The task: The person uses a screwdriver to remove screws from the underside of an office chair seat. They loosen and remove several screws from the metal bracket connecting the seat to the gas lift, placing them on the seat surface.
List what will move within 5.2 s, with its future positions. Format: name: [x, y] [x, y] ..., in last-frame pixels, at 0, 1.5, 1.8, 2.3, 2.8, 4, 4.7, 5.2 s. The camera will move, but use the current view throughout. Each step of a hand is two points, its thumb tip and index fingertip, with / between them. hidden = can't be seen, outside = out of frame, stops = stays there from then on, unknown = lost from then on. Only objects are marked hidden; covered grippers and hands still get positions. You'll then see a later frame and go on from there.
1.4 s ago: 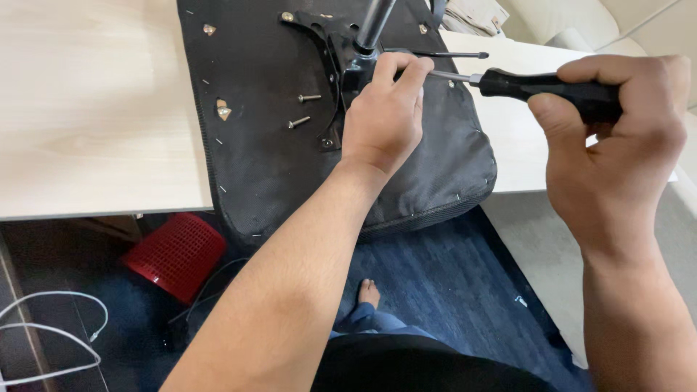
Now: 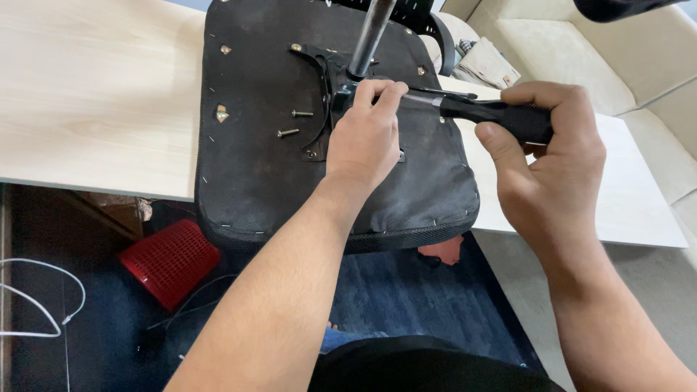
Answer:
black-handled screwdriver: [479, 111] [421, 151] [418, 143] [421, 139] [435, 127] [483, 105] [498, 106] [447, 142]
black office chair: [327, 114] [327, 114] [325, 126] [324, 123] [319, 125] [305, 128] [308, 127] [311, 122]
left hand: [392, 117]/[402, 90] [308, 141]/[316, 125] [252, 122]/[249, 104] [232, 118]/[200, 94] [222, 118]/[193, 94] [377, 106]/[346, 81] [364, 117]/[345, 80] [324, 151]/[253, 116]
right hand: [483, 126]/[517, 98] [416, 166]/[445, 124] [415, 156]/[445, 122] [419, 150]/[450, 119] [442, 140]/[466, 108] [498, 126]/[517, 96] [511, 118]/[532, 100] [459, 163]/[476, 148]

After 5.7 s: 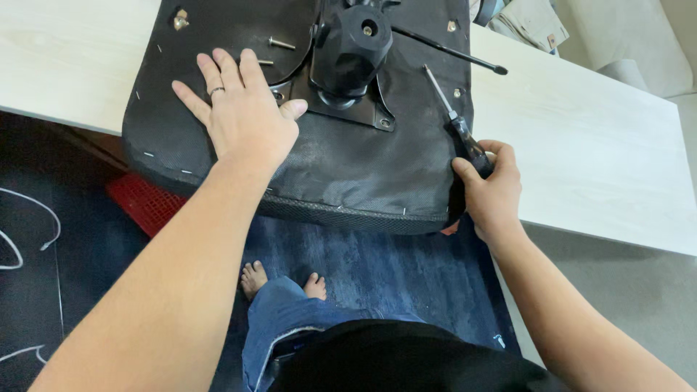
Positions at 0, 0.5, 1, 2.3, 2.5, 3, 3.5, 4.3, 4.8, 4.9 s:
black-handled screwdriver: [461, 127] [426, 158] [389, 171] [408, 108] [403, 107] [403, 109] [403, 105] [373, 107] [418, 55] [418, 57]
black office chair: [316, 74] [307, 64] [298, 63] [307, 79] [305, 77] [310, 71] [315, 73] [312, 85] [299, 65] [305, 54]
left hand: [301, 105]/[240, 46] [275, 87]/[233, 22] [262, 65]/[233, 16] [200, 106]/[124, 107] [189, 94]/[111, 90] [199, 72]/[153, 70] [177, 66]/[152, 88] [173, 68]/[139, 71] [236, 59]/[209, 37] [290, 75]/[258, 30]
right hand: [457, 163]/[480, 147] [419, 190]/[446, 177] [388, 207]/[415, 192] [406, 143]/[416, 126] [401, 144]/[411, 125] [400, 143]/[412, 125] [399, 142]/[411, 124] [376, 141]/[385, 125] [425, 85]/[434, 64] [424, 85]/[434, 65]

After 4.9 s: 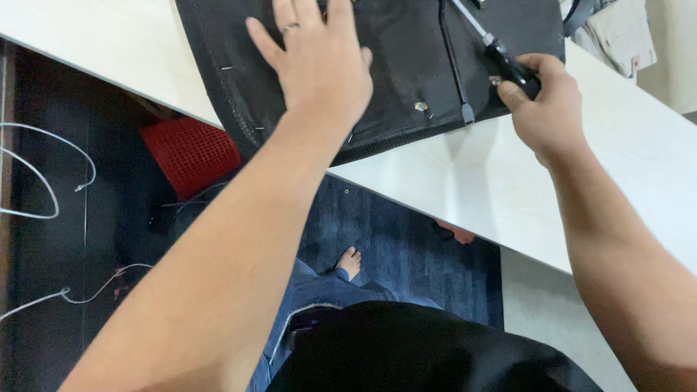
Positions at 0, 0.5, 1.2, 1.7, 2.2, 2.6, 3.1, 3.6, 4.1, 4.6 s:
black-handled screwdriver: [499, 54] [478, 69] [481, 90] [478, 118] [626, 137] [555, 155] [551, 140] [537, 129] [534, 104] [539, 111]
black office chair: [381, 33] [364, 19] [384, 22] [392, 34] [419, 50] stops
left hand: [361, 54]/outside [460, 44]/[439, 50] [456, 86]/[449, 81] [452, 99]/[445, 107] [412, 114]/[425, 92] [415, 149]/[433, 130] [417, 147]/[426, 142] [415, 146]/[425, 142] [417, 148]/[420, 140] [420, 155]/[422, 143]
right hand: [500, 87]/[515, 66] [489, 106]/[504, 80] [491, 127]/[505, 99] [487, 158]/[499, 130] [656, 170]/[670, 136] [562, 182]/[584, 141] [549, 163]/[591, 109] [547, 126]/[582, 73] [552, 95]/[570, 45] [550, 109]/[555, 57]

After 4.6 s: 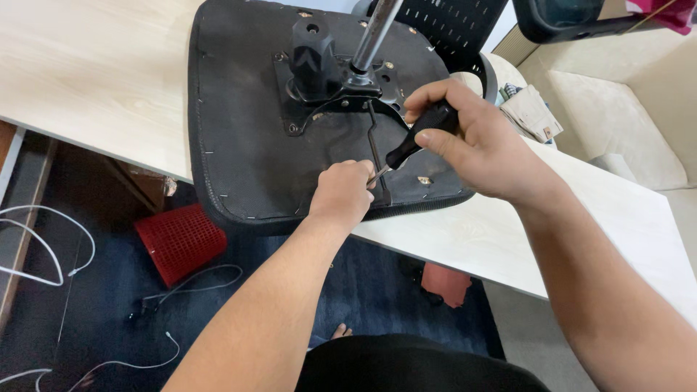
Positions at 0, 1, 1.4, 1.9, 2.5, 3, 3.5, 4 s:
right hand: [419, 137]/[411, 108] [438, 136]/[437, 116] [429, 128]/[429, 113] [435, 117]/[440, 113] [436, 121]/[429, 113] [428, 130]/[426, 118] [432, 132]/[436, 94] [449, 121]/[451, 92]

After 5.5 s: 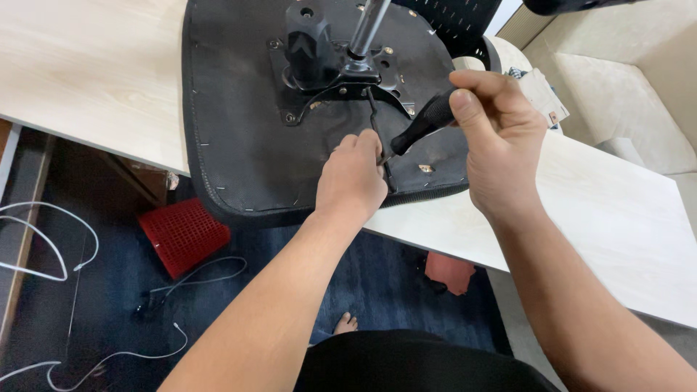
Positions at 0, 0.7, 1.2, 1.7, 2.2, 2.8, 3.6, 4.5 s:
black-handled screwdriver: [420, 126] [416, 113] [419, 112] [422, 110] [419, 110] [418, 116] stops
left hand: [379, 165]/[378, 148] [420, 144]/[406, 126] [428, 152]/[400, 125] [422, 145]/[403, 121] [418, 152]/[403, 120] [417, 147]/[404, 123] [416, 149]/[402, 126] [418, 144]/[410, 125]
right hand: [456, 94]/[453, 80] [450, 85]/[441, 62] [447, 83]/[443, 64] [442, 77]/[442, 54] [441, 82]/[444, 56] [444, 79]/[447, 55] [455, 79]/[451, 65] [459, 85]/[452, 66]

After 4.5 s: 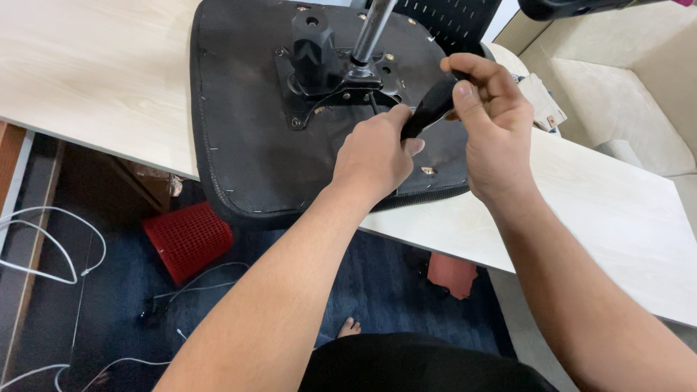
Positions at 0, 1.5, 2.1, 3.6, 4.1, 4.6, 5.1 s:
black-handled screwdriver: [423, 118] [426, 126] [423, 135] [424, 129] [426, 134] stops
left hand: [420, 144]/[411, 126] [420, 160]/[413, 137] [423, 160]/[414, 145] [422, 156]/[414, 144] [425, 163]/[418, 146] stops
right hand: [460, 87]/[453, 68] [461, 85]/[451, 109] [436, 98]/[447, 111] [442, 98]/[450, 103] [443, 108]/[450, 110] [440, 109]/[448, 112] [443, 113]/[443, 110]

